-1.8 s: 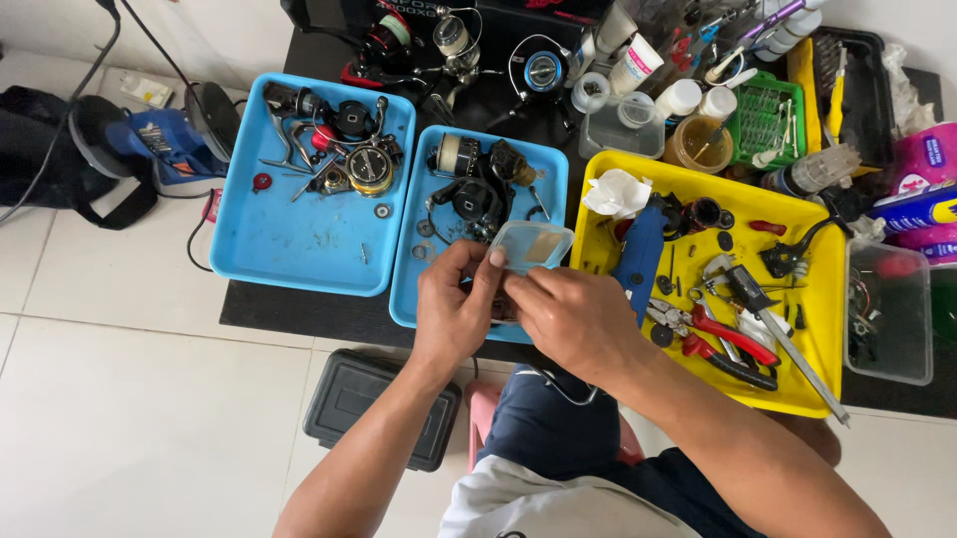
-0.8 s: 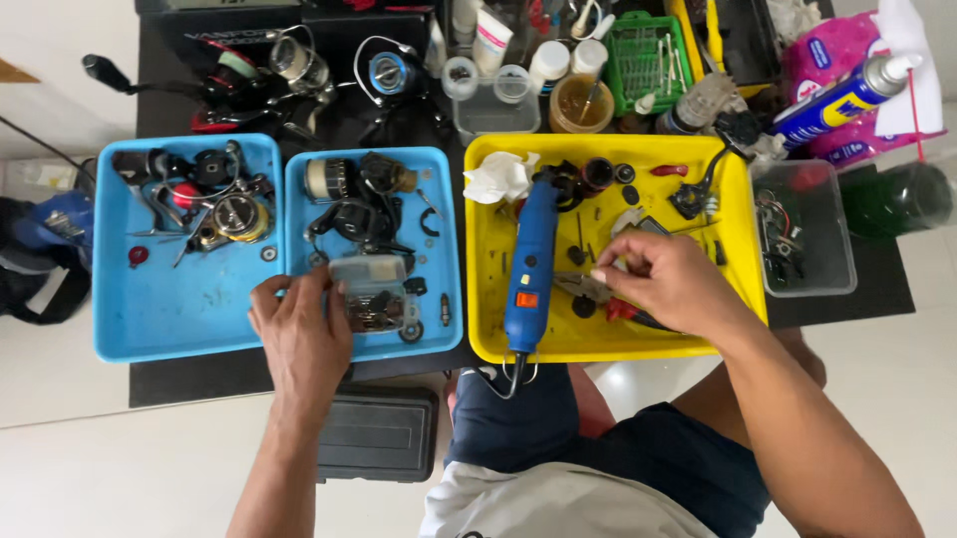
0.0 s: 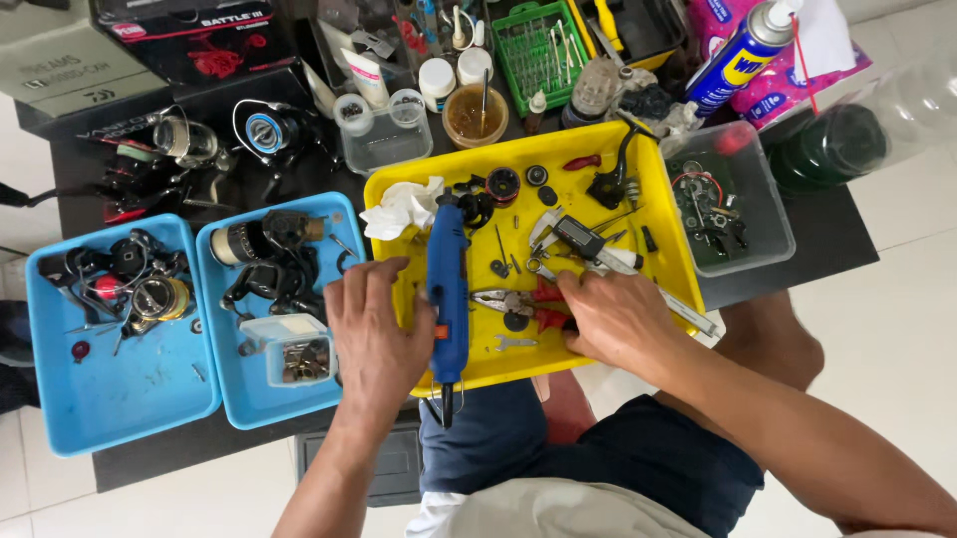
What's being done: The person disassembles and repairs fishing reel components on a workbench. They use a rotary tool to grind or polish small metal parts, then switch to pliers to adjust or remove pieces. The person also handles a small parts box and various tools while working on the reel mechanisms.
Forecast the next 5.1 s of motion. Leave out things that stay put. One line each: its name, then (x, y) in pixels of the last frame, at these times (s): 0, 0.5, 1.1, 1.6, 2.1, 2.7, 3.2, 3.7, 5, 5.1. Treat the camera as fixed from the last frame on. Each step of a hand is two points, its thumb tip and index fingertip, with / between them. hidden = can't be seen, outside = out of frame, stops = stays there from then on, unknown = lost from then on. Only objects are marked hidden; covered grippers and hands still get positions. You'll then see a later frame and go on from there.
red-handled pliers: (532, 305) (638, 19) (632, 3) (643, 14) stops
blue rotary tool: (447, 293) (450, 297) (457, 301) (525, 387) (561, 389) (565, 377) (580, 391) (586, 420) (569, 374) (568, 373)
thin metal grinding bit: hidden hidden hidden (629, 264) (634, 301) (626, 305) (636, 350) (656, 406) (616, 331) (613, 324)
left hand: (412, 299)/(404, 263) (479, 271)/(429, 231) (470, 289)/(435, 236) (531, 425)/(536, 336) (594, 428)/(584, 337) (601, 393)/(583, 335) (620, 417)/(602, 359) (637, 466)/(626, 380) (611, 395)/(594, 336) (609, 390)/(592, 337)
right hand: (576, 342)/(577, 292) (605, 105)/(659, 69) (615, 22)/(677, 20) (640, 244)/(624, 223) (653, 280)/(639, 267) (633, 290)/(627, 284) (652, 338)/(638, 320) (678, 397)/(669, 381) (621, 346)/(601, 320) (615, 351)/(580, 326)

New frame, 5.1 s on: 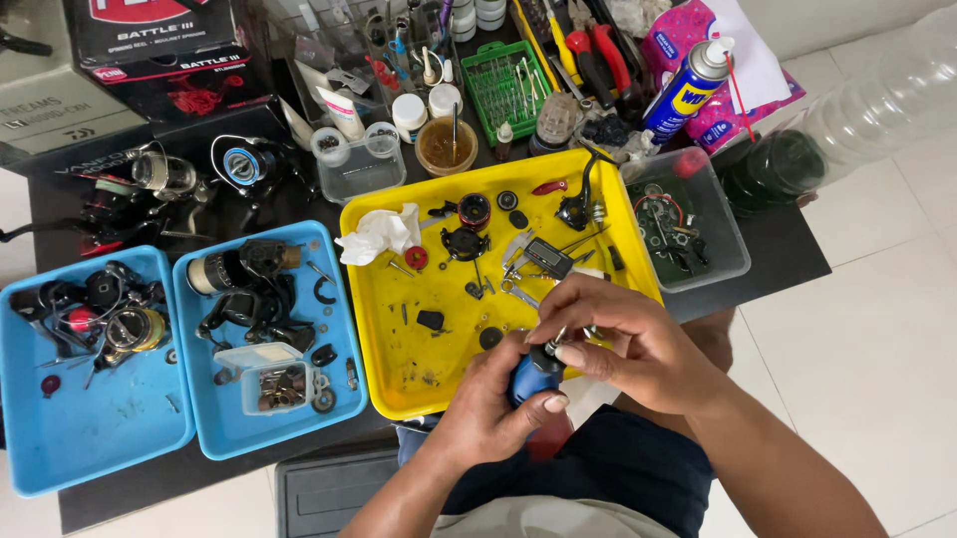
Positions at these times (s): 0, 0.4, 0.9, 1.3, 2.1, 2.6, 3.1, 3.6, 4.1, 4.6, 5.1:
blue rotary tool: (532, 387) (520, 386) (518, 387) (518, 386) (485, 392) (452, 383) (460, 408) (475, 414) (474, 407) (486, 402) (484, 414)
thin metal grinding bit: (559, 335) (547, 326) (543, 322) (539, 322) (490, 307) (447, 283) (491, 305) (505, 304) (502, 292) (523, 289) (489, 277)
small flat silver wrench: hidden hidden hidden hidden hidden hidden (520, 296) (505, 289) (512, 308) (523, 319) (535, 300)
left hand: (564, 399)/(551, 350) (552, 388)/(538, 353) (547, 387)/(535, 357) (546, 380)/(533, 352) (505, 371)/(501, 350) (460, 348)/(479, 317) (486, 375)/(516, 353) (471, 364)/(528, 367) (478, 355)/(524, 351) (523, 351)/(524, 340) (531, 371)/(520, 361)
right hand: (561, 360)/(530, 338) (553, 348)/(523, 338) (540, 354)/(531, 335) (547, 336)/(525, 310) (516, 327)/(506, 294) (477, 368)/(483, 352) (521, 305)/(511, 285) (509, 311)/(506, 312) (522, 315)/(516, 312) (553, 337)/(530, 327) (516, 354)/(513, 339)

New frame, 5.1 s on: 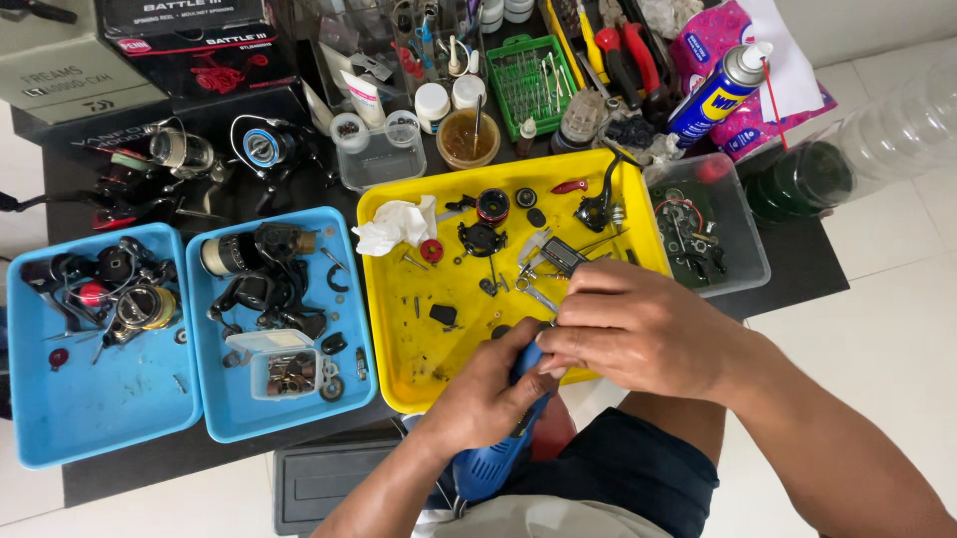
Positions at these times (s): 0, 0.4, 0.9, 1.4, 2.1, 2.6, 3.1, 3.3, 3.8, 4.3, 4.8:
blue rotary tool: (505, 411) (478, 381) (529, 330) (636, 318) (676, 296) (639, 187) (616, 228) (609, 238) (587, 252) stops
thin metal grinding bit: (519, 272) (492, 261) (489, 181) hidden hidden (505, 264) (489, 270) (482, 269) (473, 276) stops
small flat silver wrench: (569, 298) (577, 285) hidden hidden hidden hidden (529, 306) (529, 306) hidden hidden hidden
left hand: (556, 370)/(543, 360) (509, 342)/(520, 318) (529, 233)/(534, 233) (517, 244)/(574, 252) (531, 248)/(576, 269) (484, 291)/(486, 268) (479, 297)/(478, 289) stops
right hand: (548, 352)/(545, 337) (593, 300)/(587, 290) (568, 309)/(548, 271) (606, 376)/(669, 280) (571, 316)/(623, 224) (592, 211)/(604, 172) (550, 253)/(574, 209) (536, 267)/(565, 219) (516, 280)/(543, 239) stops

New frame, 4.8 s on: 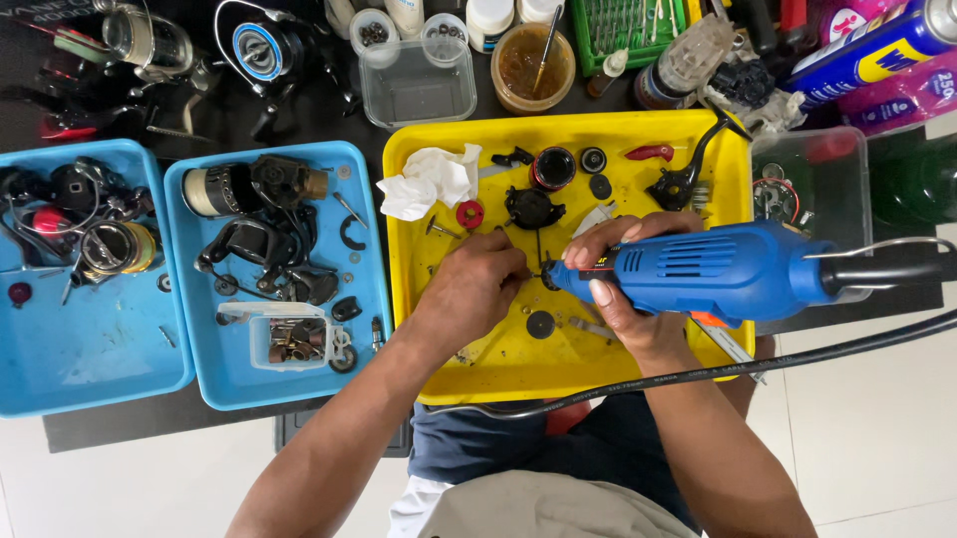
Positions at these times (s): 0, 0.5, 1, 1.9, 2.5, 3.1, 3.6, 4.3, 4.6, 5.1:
blue rotary tool: (691, 271) (691, 273) (689, 274) (685, 277) (683, 278) (676, 282) (673, 280) (709, 283) (790, 279) (851, 343)
thin metal grinding bit: (535, 273) (535, 275) (535, 274) (533, 274) (531, 275) (529, 277) (524, 278) (532, 279) (578, 287) (622, 353)
small metal reel part: (528, 275) (528, 276) (528, 275) (527, 274) (526, 274) (526, 276) (524, 275) (525, 275) (545, 288) (578, 369)
left hand: (516, 279)/(525, 273) (517, 280)/(524, 273) (518, 279)/(523, 273) (515, 278)/(522, 275) (515, 277)/(522, 274) (515, 274)/(521, 275) (515, 274)/(520, 277) (513, 274)/(519, 275) (542, 299)/(538, 290) (574, 374)/(567, 362)
right hand: (590, 286)/(628, 240) (585, 287)/(626, 240) (584, 290)/(624, 241) (575, 293)/(615, 244) (576, 291)/(615, 246) (564, 293)/(601, 248) (569, 297)/(607, 249) (601, 299)/(642, 251) (744, 295)/(766, 245) (944, 381)/(903, 293)

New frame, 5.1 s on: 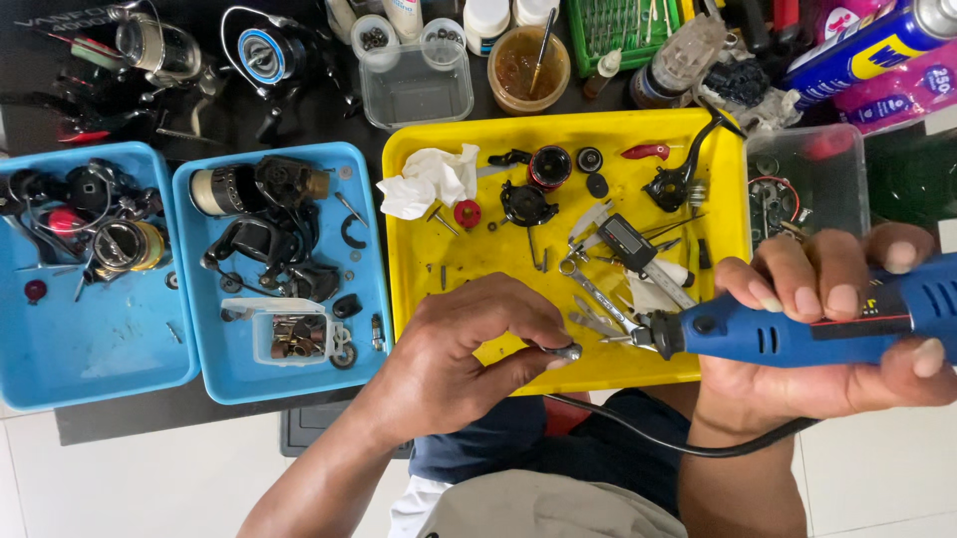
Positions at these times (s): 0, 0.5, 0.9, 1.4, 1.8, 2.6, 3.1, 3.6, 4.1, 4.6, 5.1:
blue rotary tool: (837, 324) (811, 346) (753, 250) (691, 250) (674, 253) stops
thin metal grinding bit: (615, 339) (608, 363) (543, 267) (527, 271) stops
small metal reel part: (568, 353) (559, 367) (527, 273) stops
left hand: (565, 357)/(557, 346) (555, 369)/(555, 357) (525, 274)/(527, 269) (512, 276)/(517, 272) stops
right hand: (928, 359)/(888, 274) (936, 390)/(911, 283) (677, 273)/(707, 214) (591, 277)/(632, 222) (576, 280)/(611, 230) stops

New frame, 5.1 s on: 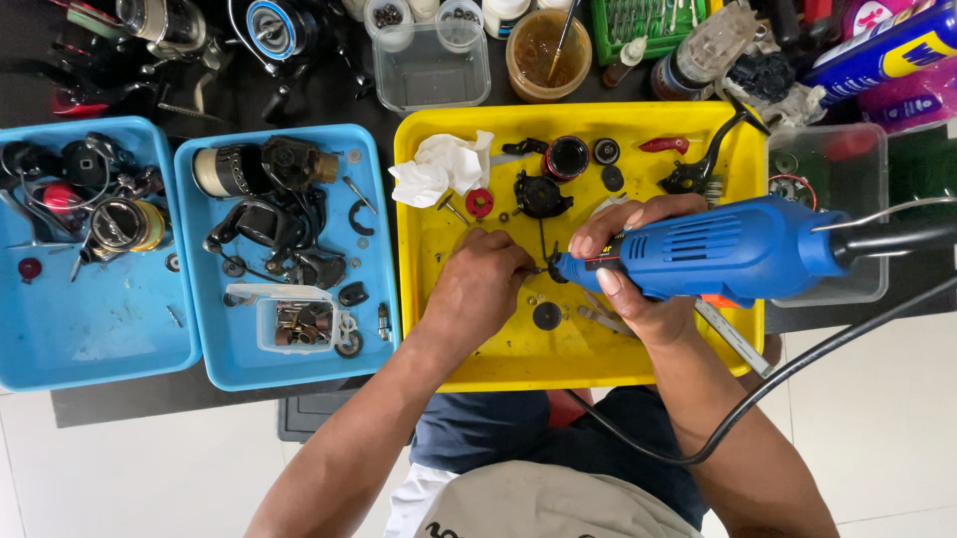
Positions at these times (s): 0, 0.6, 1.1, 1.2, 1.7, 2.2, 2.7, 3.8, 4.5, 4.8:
blue rotary tool: (692, 253) (693, 252) (708, 249) (695, 255) (696, 253) (694, 254) (689, 254) (685, 257) (683, 260) (820, 252)
thin metal grinding bit: (541, 269) (540, 268) (545, 267) (541, 270) (541, 269) (541, 269) (539, 269) (539, 273) (542, 282) (593, 275)
left hand: (523, 270)/(531, 265) (523, 268)/(531, 264) (524, 271)/(531, 266) (525, 270)/(531, 265) (523, 270)/(531, 264) (523, 271)/(530, 264) (521, 273)/(530, 266) (520, 271)/(528, 270) (520, 275)/(527, 274) (546, 281)/(542, 279)
right hand: (592, 278)/(630, 228) (593, 276)/(630, 228) (605, 275)/(647, 225) (598, 275)/(640, 226) (594, 278)/(633, 228) (592, 278)/(631, 231) (588, 277)/(627, 230) (583, 281)/(622, 231) (579, 290)/(617, 242) (729, 274)/(762, 225)

